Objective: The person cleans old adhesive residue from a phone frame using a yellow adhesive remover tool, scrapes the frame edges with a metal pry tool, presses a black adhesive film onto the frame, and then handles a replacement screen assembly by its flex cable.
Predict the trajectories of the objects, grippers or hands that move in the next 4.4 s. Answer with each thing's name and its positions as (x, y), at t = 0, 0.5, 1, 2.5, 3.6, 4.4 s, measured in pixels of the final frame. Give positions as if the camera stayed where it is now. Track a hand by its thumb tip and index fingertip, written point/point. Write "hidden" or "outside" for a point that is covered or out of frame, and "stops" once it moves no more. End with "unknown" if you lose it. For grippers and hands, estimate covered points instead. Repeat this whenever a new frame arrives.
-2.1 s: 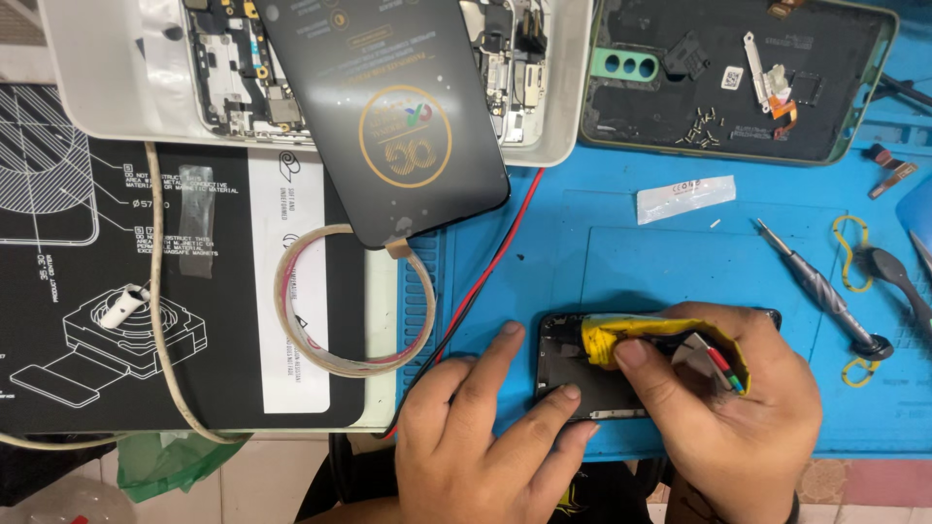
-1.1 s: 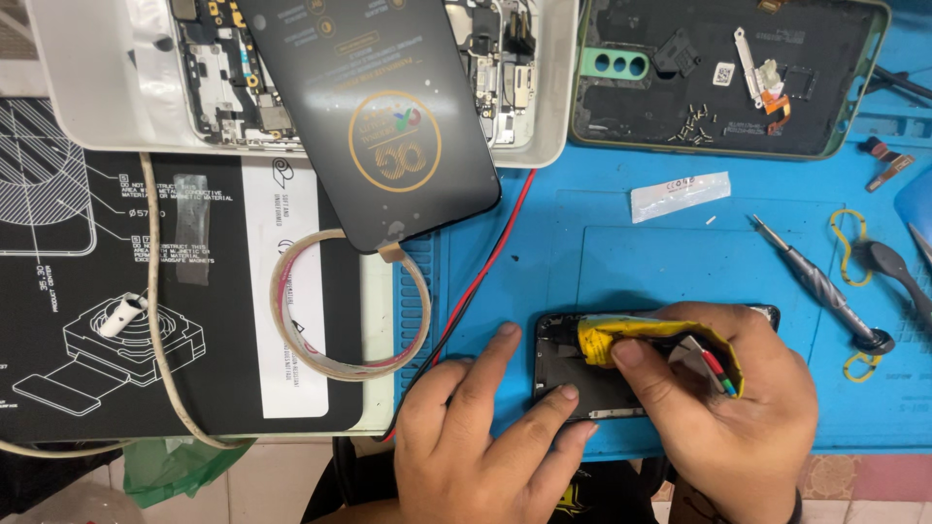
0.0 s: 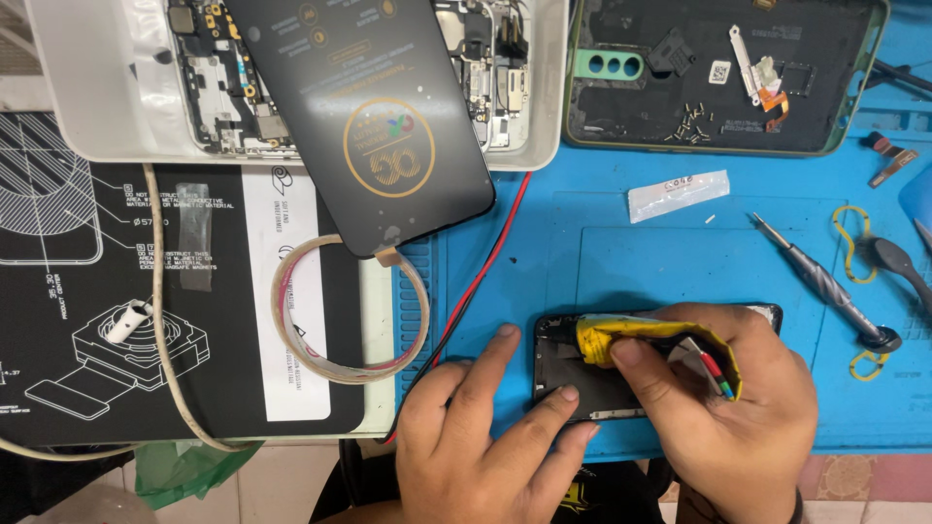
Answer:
yellow adhesive tube: (663, 335) (665, 339) (671, 340) (900, 436) (643, 448) (642, 449)
black and silver phone frame: (641, 371) (641, 371) (641, 371) (687, 396) (676, 379) (676, 379)
left hand: (586, 435)/(563, 397) (590, 441)/(565, 400) (592, 446)/(567, 405) outside/(576, 458) (601, 475)/(605, 426) (596, 477)/(603, 426)
right hand: (625, 345)/(666, 323) (628, 348)/(666, 329) (634, 347)/(675, 328) (850, 416)/(906, 423) (617, 420)/(629, 422) (613, 417)/(619, 409)

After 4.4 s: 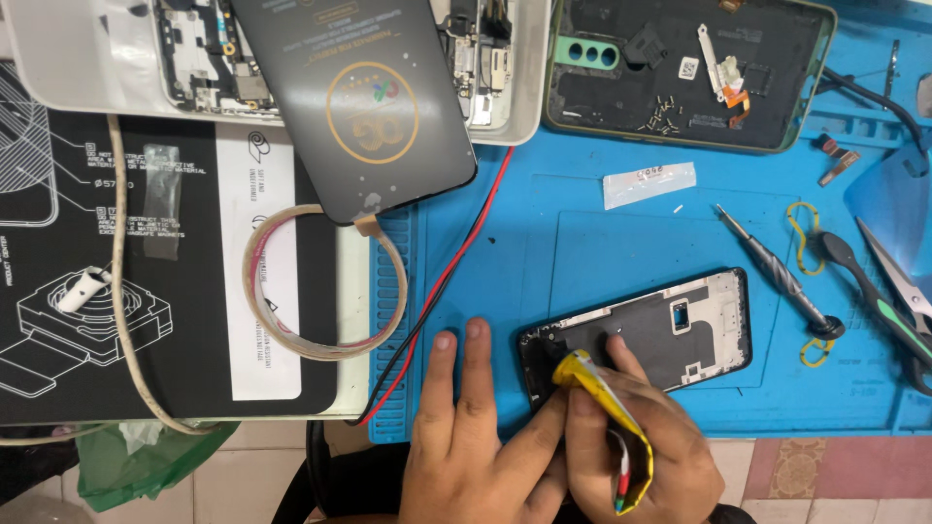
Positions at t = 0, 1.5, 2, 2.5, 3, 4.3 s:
yellow adhesive tube: (604, 412) (609, 411) (625, 407) (630, 405) stops
left hand: (562, 441)/(568, 390) (564, 455)/(565, 389) (568, 456)/(564, 393) (565, 462)/(563, 396) (563, 464)/(557, 393) (561, 466)/(551, 397)
right hand: (578, 384)/(584, 376) (589, 384)/(600, 381) (599, 378)/(606, 377) (607, 378)/(630, 378) (610, 371)/(634, 374) (615, 366)/(662, 377)

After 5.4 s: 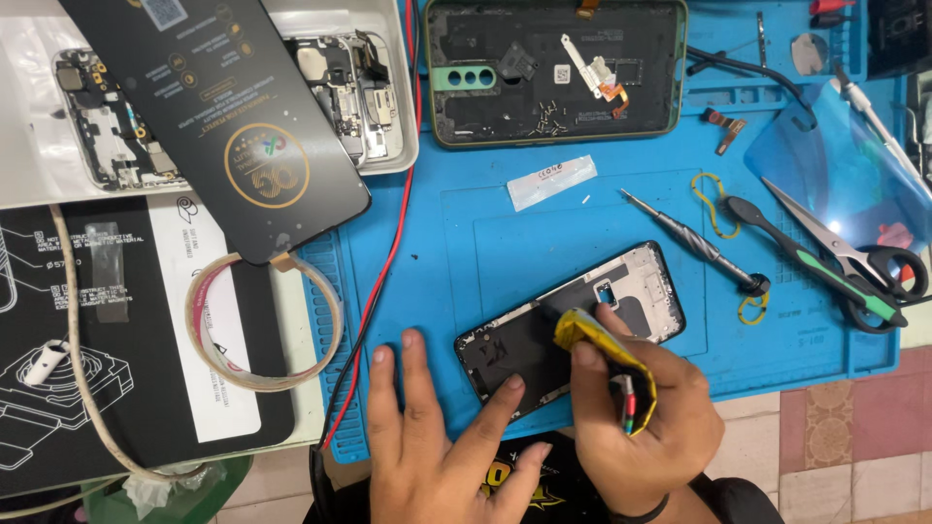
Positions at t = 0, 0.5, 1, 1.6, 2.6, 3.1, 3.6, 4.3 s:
yellow adhesive tube: (612, 357) (617, 350) (630, 344) (636, 338) (652, 328) (660, 322) (655, 325) (666, 319)
left hand: (537, 455)/(511, 390) (537, 454)/(510, 387) (538, 455)/(508, 390) (536, 457)/(508, 391) (534, 459)/(506, 392) (531, 457)/(500, 393) (527, 456)/(497, 393) (526, 454)/(492, 393)
right hand: (583, 339)/(627, 340) (593, 334)/(635, 335) (597, 330)/(640, 332) (608, 327)/(647, 332) (623, 319)/(666, 329) (630, 316)/(667, 328) (623, 317)/(663, 321) (637, 310)/(674, 319)

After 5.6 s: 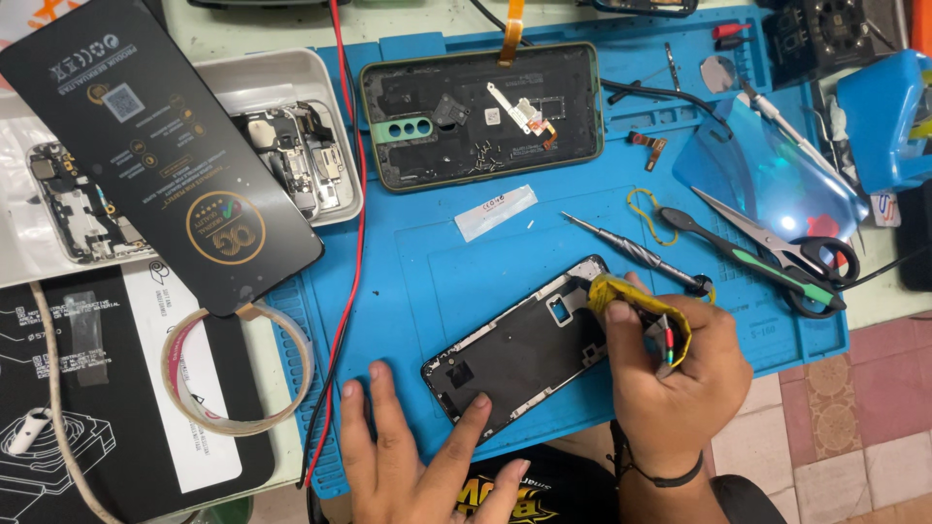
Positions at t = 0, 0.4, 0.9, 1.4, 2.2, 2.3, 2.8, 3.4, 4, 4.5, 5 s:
yellow adhesive tube: (644, 309) (648, 307) (656, 302) (660, 299) (666, 302) (668, 303) (663, 300) (664, 311) (613, 462) (580, 470) (668, 454)
black and silver phone frame: (526, 349) (526, 349) (526, 349) (526, 349) (526, 349) (526, 349) (526, 349) (526, 349) (526, 349) (534, 362) (543, 383)
left hand: (513, 467)/(474, 412) (512, 466)/(474, 413) (511, 468)/(473, 413) (511, 468)/(473, 411) (510, 467)/(473, 411) (509, 469)/(474, 412) (508, 467)/(470, 411) (508, 469)/(470, 411) (444, 453)/(381, 305) (478, 429)/(405, 249) outside/(416, 404)
right hand: (620, 299)/(655, 306) (622, 297)/(657, 310) (629, 297)/(663, 309) (634, 293)/(671, 307) (644, 296)/(680, 313) (644, 294)/(680, 311) (639, 290)/(676, 309) (642, 302)/(678, 321) (590, 472)/(594, 448) (562, 486)/(573, 461) (641, 462)/(651, 436)

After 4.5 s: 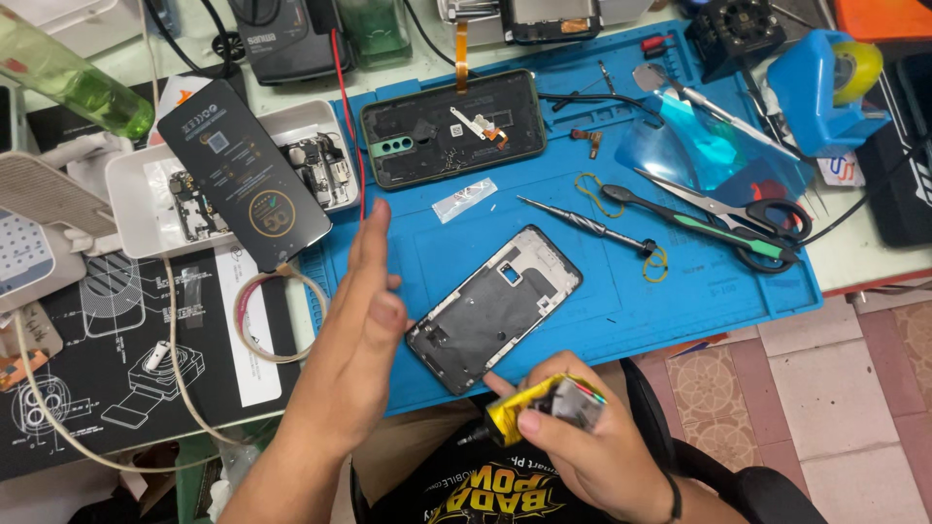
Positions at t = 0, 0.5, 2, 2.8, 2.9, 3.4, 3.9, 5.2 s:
yellow adhesive tube: (543, 408) (623, 394) (572, 245) (522, 263) (518, 268) (511, 265) stops
black and silver phone frame: (494, 310) (487, 313) (484, 305) (479, 296) stops
left hand: (388, 298)/(375, 213) (453, 511)/(392, 335) (527, 385)/(482, 325) (499, 340)/(489, 321) (501, 340)/(490, 322) (502, 344)/(493, 325) (500, 340)/(491, 324) (490, 352)/(494, 331)
right hand: (526, 420)/(537, 400) (599, 402)/(609, 379) (543, 266)/(562, 235) (502, 270)/(518, 245) (500, 273)/(514, 249) (488, 271)/(501, 254) stops

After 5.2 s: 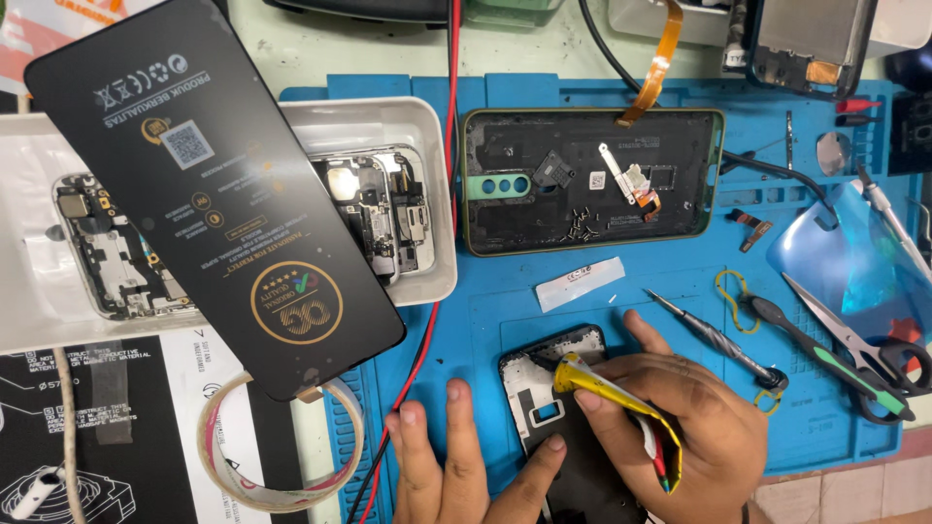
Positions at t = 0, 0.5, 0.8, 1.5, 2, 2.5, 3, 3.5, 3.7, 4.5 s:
yellow adhesive tube: (620, 403) (617, 402) (620, 402) (633, 397) (642, 394) (654, 390) (666, 388) (676, 384) (679, 382) (709, 392)
left hand: (546, 465)/(553, 436) (541, 466)/(552, 435) (542, 467)/(550, 439) (543, 468)/(549, 440) (544, 470)/(547, 443) (544, 475)/(544, 440) (576, 513)/(542, 445) (538, 476)/(540, 442) stops
right hand: (582, 386)/(616, 378) (576, 390)/(614, 381) (579, 387)/(621, 377) (598, 380)/(639, 371) (605, 379)/(651, 374) (618, 373)/(663, 373) (631, 366)/(680, 368) (644, 362)/(689, 370) (646, 361)/(692, 372) (673, 375)/(718, 386)

